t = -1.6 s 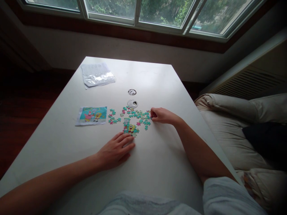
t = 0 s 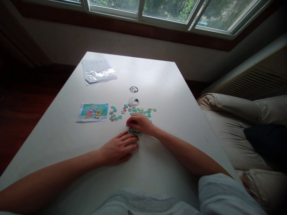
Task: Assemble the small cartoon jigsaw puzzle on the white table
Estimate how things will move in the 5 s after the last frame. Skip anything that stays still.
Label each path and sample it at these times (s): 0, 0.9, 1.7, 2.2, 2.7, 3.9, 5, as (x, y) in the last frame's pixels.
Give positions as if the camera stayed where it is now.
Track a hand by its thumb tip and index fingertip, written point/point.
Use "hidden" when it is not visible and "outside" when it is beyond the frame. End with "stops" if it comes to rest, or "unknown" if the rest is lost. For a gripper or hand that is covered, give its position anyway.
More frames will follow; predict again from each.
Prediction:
left hand: (131, 155)/(138, 148) (131, 155)/(138, 148) (131, 155)/(138, 148) (131, 155)/(138, 148) (124, 135)/(127, 130) (125, 127)/(126, 126) (125, 128)/(126, 127)
right hand: (128, 124)/(128, 126) (130, 125)/(126, 126) (132, 121)/(132, 120) (129, 125)/(128, 127) (135, 122)/(134, 122) (130, 126)/(129, 120) (129, 127)/(128, 121)

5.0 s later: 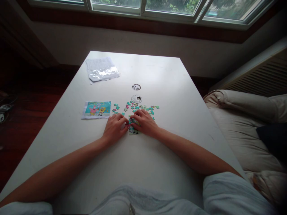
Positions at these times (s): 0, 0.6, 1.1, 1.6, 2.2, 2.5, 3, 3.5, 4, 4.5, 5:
pink puzzle piece: (127, 107) (127, 107) (127, 107) (127, 107) (126, 105) (126, 105) (126, 105) (126, 107) (125, 107) (124, 109) (126, 120)
left hand: (127, 125)/(128, 124) (128, 132)/(133, 129) (129, 134)/(133, 130) (129, 136)/(134, 129) (128, 135)/(133, 129) (134, 153)/(137, 152) (134, 154)/(137, 153) (134, 155)/(137, 152) (134, 155)/(137, 152) (124, 126)/(127, 127) (125, 120)/(125, 120)
right hand: (131, 124)/(131, 118) (142, 111)/(140, 111) (145, 107)/(143, 108) (145, 106)/(143, 107) (127, 107)/(125, 106) (127, 106)/(126, 105) (126, 106)/(126, 105) (126, 108)/(127, 108) (124, 108)/(125, 108) (127, 111)/(127, 108) (128, 122)/(130, 122)

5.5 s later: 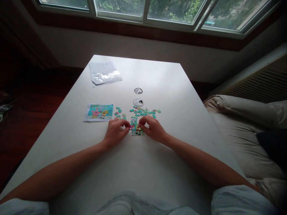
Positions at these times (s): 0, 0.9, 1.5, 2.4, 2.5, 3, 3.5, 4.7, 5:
teal puzzle piece with pink patch: (135, 107) (135, 107) (135, 107) (136, 106) (136, 107) (135, 106) (131, 108) (130, 114) (129, 120)
left hand: (128, 127)/(129, 127) (128, 135)/(133, 134) (130, 136)/(134, 131) (133, 143)/(138, 137) (136, 151)/(142, 144) (135, 149)/(140, 144) (135, 148)/(140, 138) (133, 144)/(138, 135) (134, 144)/(138, 136)
right hand: (141, 125)/(141, 126) (140, 129)/(139, 130) (139, 130)/(138, 130) (137, 108)/(135, 106) (136, 108)/(134, 106) (136, 108)/(134, 107) (134, 111)/(131, 109) (131, 115)/(130, 112) (130, 119)/(128, 118)

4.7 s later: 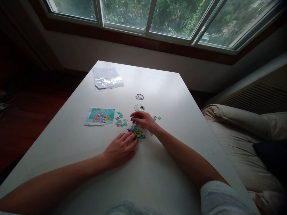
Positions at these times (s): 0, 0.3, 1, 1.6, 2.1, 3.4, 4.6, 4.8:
teal puzzle piece with pink patch: (132, 119) (130, 125) (130, 127) (131, 126) hidden hidden hidden hidden
bright pink puzzle piece: (143, 126) (143, 126) (143, 126) (143, 126) (143, 126) (143, 126) (140, 122) (140, 121)
left hand: (133, 150)/(139, 141) (134, 150)/(138, 142) (134, 150)/(138, 141) (134, 150)/(138, 142) (133, 151)/(139, 143) (131, 144)/(135, 134) (125, 130)/(128, 129) (128, 137)/(132, 135)
right hand: (133, 120)/(131, 117) (132, 124)/(129, 123) (130, 125)/(129, 125) (130, 123)/(131, 122) (145, 108)/(145, 109) (156, 115)/(152, 113) (141, 122)/(140, 121) (140, 121)/(140, 121)

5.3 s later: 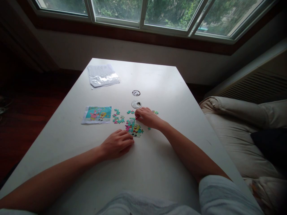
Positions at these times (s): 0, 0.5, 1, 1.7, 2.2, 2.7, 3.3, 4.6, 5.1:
bright pink puzzle piece: (137, 118) (131, 119) (125, 124) stops
left hand: (130, 145)/(134, 145) (122, 127)/(124, 128) (123, 124)/(123, 125) (123, 124)/(124, 123) (125, 129)/(127, 128) (125, 127)/(126, 126) (123, 124)/(122, 124) (121, 126)/(123, 127) (122, 127)/(122, 128)
right hand: (138, 118)/(137, 118) (131, 118)/(130, 116) (125, 125)/(128, 123) (127, 123)/(128, 124) (130, 119)/(130, 120) (130, 119)/(130, 120) (126, 126)/(128, 125) (129, 122)/(129, 124) (129, 122)/(129, 124)

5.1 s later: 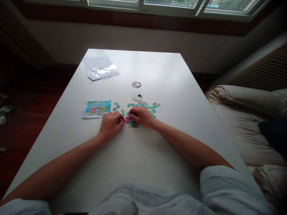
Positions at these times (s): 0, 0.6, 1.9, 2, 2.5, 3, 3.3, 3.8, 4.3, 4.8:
assembled cartoon puzzle section: (133, 123) (133, 123) (137, 122) (137, 122) (137, 122) (139, 129) stops
teal and pink puzzle piece: hidden hidden (115, 116) (115, 116) (115, 116) (114, 114) (115, 113) (126, 115) (127, 120) (127, 120)
left hand: (123, 121)/(123, 121) (124, 121)/(124, 121) (129, 135)/(134, 129) (129, 135)/(134, 129) (131, 137)/(134, 130) (134, 147)/(136, 139) (135, 145)/(136, 138) (133, 141)/(136, 135) stops
right hand: (130, 116)/(130, 117) (130, 115)/(130, 117) (141, 101)/(140, 102) (140, 103)/(139, 104) (135, 107)/(133, 107) (115, 116)/(113, 114) (115, 115)/(114, 112) (127, 116)/(127, 115) (130, 120)/(128, 120) (129, 120)/(127, 121)

